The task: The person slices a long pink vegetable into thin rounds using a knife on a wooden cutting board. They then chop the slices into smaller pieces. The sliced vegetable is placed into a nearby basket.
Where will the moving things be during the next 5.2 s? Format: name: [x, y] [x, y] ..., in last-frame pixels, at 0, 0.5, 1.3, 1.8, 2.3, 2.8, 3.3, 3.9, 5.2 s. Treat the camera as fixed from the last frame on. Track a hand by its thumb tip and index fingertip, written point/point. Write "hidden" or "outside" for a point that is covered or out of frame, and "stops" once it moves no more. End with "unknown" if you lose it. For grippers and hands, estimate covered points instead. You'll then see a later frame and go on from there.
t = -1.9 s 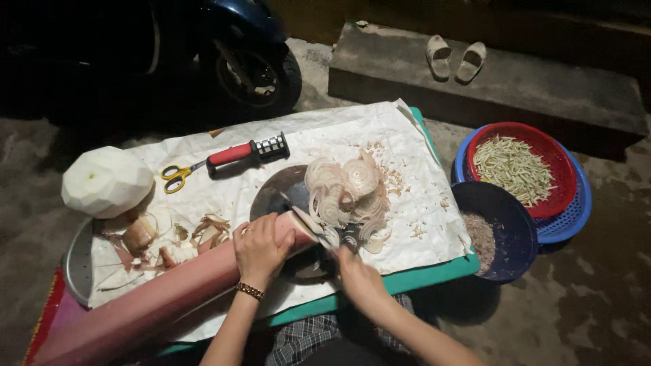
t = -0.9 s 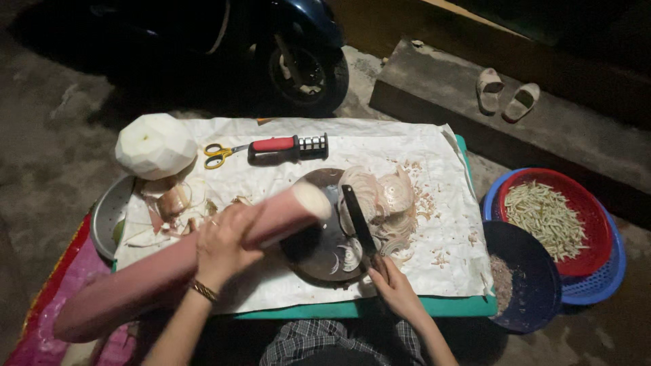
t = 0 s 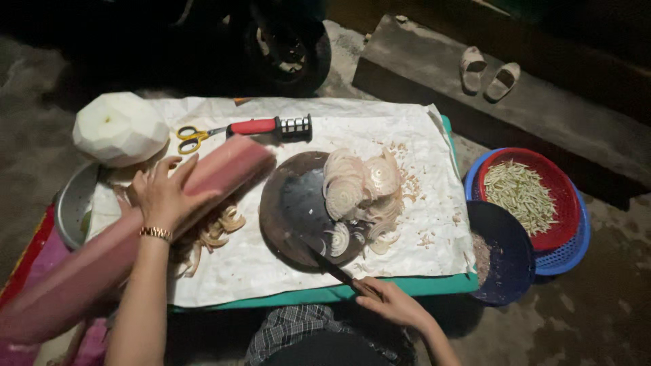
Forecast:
long pink banana stem: [137, 239] [140, 246] [153, 233] stops
kitchen knife: [338, 272] [352, 220] [341, 215] [370, 211] [395, 225] [402, 186] [421, 233] [392, 246] [359, 234]
small stack of banana stem slices: [344, 191] [344, 180] [338, 180] [340, 183] [343, 187] [374, 185] [373, 187] [314, 203] [330, 223]
large pile of banana stem slices: [380, 189] [380, 189] [380, 189] [380, 189] [380, 189] [395, 176] stops
left hand: [219, 197]/[196, 160] [222, 204]/[204, 166] [347, 231]/[336, 227] [333, 201]/[333, 167] [342, 206]/[343, 162] [380, 197]/[365, 163] [371, 187]/[364, 167] [312, 198]/[308, 183] [329, 213]/[328, 208]
right hand: [359, 302]/[360, 290] [370, 252]/[371, 239] [363, 260]/[375, 236] [361, 262]/[364, 244] [381, 264]/[385, 253] [381, 217]/[394, 207] [424, 272]/[427, 259] [399, 287]/[402, 273] [368, 277]/[376, 255]

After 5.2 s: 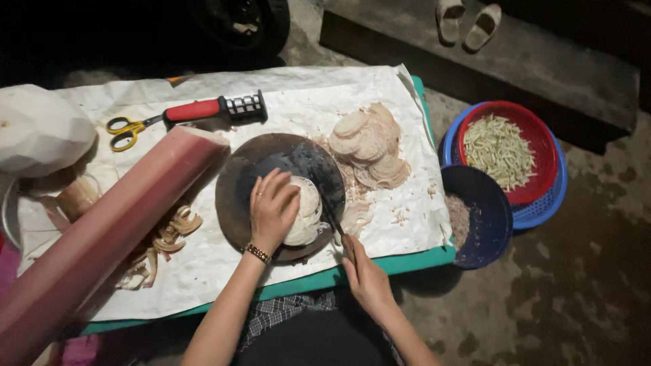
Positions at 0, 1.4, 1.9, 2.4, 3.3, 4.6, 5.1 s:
kitchen knife: [332, 217] [318, 214] [317, 206] [314, 211] [312, 217] [332, 198] [321, 199]
left hand: [297, 199]/[295, 193] [299, 197]/[297, 188] [295, 197]/[294, 187] [295, 196]/[293, 186] [289, 196]/[286, 186] [291, 167]/[290, 159] [276, 193]/[266, 191]
right hand: [345, 261]/[352, 237] [339, 253]/[348, 245] [335, 249]/[344, 244] [330, 246]/[339, 236] [339, 259]/[350, 253] [342, 240]/[350, 234] [338, 245]/[347, 238]

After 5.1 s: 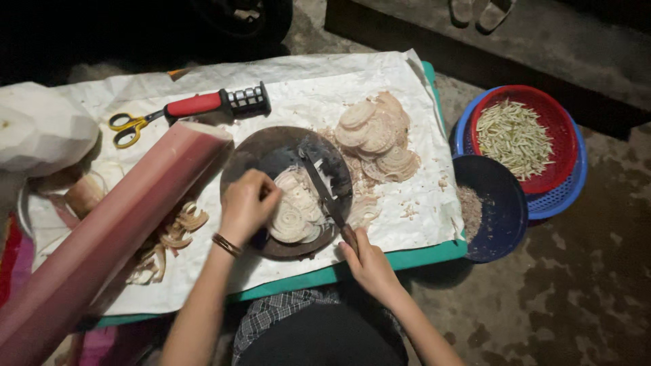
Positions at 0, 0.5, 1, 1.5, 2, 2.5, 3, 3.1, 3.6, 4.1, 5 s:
kitchen knife: [325, 197] [313, 212] [311, 198] [309, 206] [313, 209] [314, 199] [315, 199] [314, 195] [307, 200] [310, 207] [305, 200]
small stack of banana stem slices: [295, 207] [295, 207] [295, 207] [295, 207] [295, 207] [301, 202] [302, 194] stops
left hand: [279, 191]/[269, 190] [285, 191]/[282, 185] [287, 192]/[285, 188] [287, 193]/[284, 188] [286, 191]/[283, 187] [323, 236]/[293, 195] [299, 212]/[291, 182] [285, 194]/[283, 181] [290, 189]/[288, 176] [290, 188]/[286, 178] [287, 195]/[284, 185]
right hand: [343, 245]/[352, 237] [344, 255]/[352, 247] [335, 235]/[346, 227] [341, 241]/[345, 230] [341, 248]/[348, 235] [331, 238]/[338, 227] [326, 241]/[334, 228] [328, 240]/[335, 229] [329, 245]/[336, 235] [336, 250]/[344, 238] [325, 241]/[334, 233]

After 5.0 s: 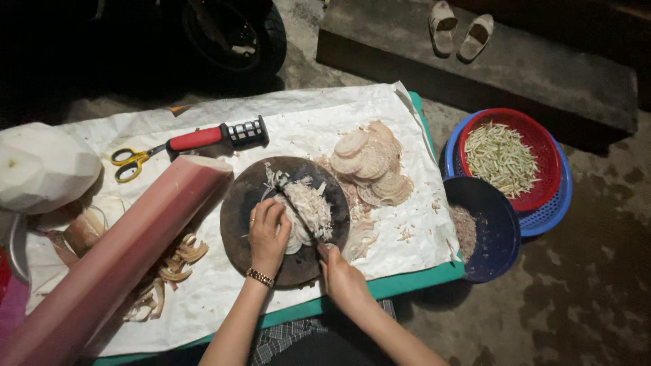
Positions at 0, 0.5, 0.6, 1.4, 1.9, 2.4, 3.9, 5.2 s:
kitchen knife: [303, 223] [305, 232] [299, 228] [303, 228] [308, 236] [310, 234] [304, 239] [304, 241]
left hand: [285, 218]/[282, 209] [285, 220]/[282, 210] [284, 219]/[282, 210] [283, 223]/[280, 212] [283, 222]/[279, 211] [279, 224]/[277, 212] [277, 225]/[274, 214] [273, 228]/[271, 219]
right hand: [324, 263]/[333, 254] [329, 271]/[335, 261] [322, 262]/[326, 252] [325, 266]/[328, 255] [339, 282]/[344, 270] [336, 271]/[345, 260] [332, 284]/[341, 275] [327, 277]/[335, 265]

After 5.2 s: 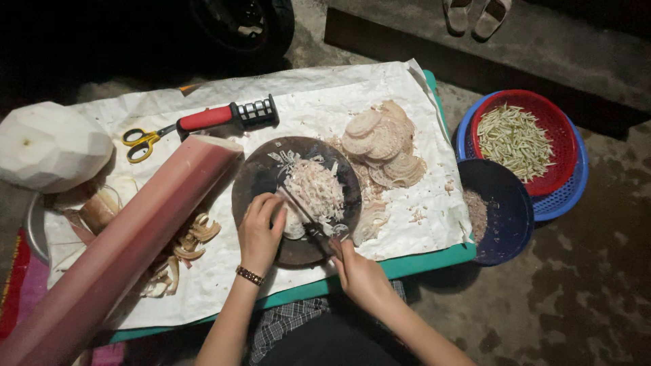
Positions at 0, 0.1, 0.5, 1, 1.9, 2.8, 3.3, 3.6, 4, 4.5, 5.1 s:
kitchen knife: [313, 224] [312, 230] [308, 211] [302, 216] [310, 224] [314, 227] [307, 223] [313, 225] [312, 212] [308, 224] [308, 230]
left hand: [283, 210]/[280, 200] [283, 210]/[280, 200] [285, 210]/[281, 199] [285, 211]/[281, 201] [292, 218]/[288, 205] [290, 222]/[286, 211] [288, 219]/[283, 208] [286, 226]/[276, 211] [292, 225]/[289, 211] stops
right hand: [336, 260]/[344, 248] [339, 268]/[346, 256] [327, 247]/[333, 232] [328, 257]/[333, 245] [328, 260]/[336, 249] [340, 271]/[351, 263] [329, 261]/[337, 251] [341, 262]/[350, 253] [334, 252]/[342, 243] [329, 274]/[340, 265] [332, 271]/[340, 264]

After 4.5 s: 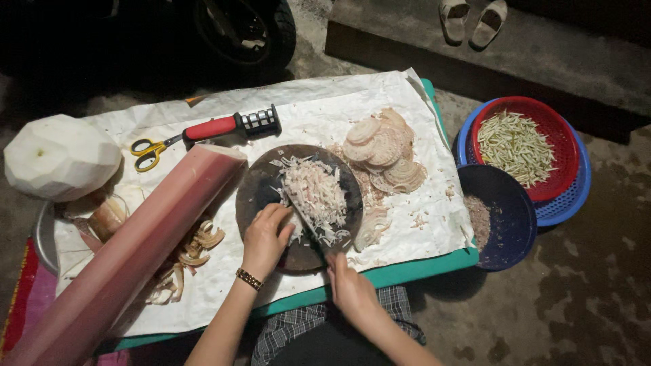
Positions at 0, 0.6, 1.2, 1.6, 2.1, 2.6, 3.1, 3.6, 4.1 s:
right hand: [330, 274]/[340, 265] [333, 271]/[341, 264] [339, 277]/[347, 264] [338, 266]/[349, 258] [324, 263]/[329, 251] [336, 278]/[343, 269] [337, 273]/[346, 263] [325, 265]/[334, 257] [336, 281]/[342, 273]

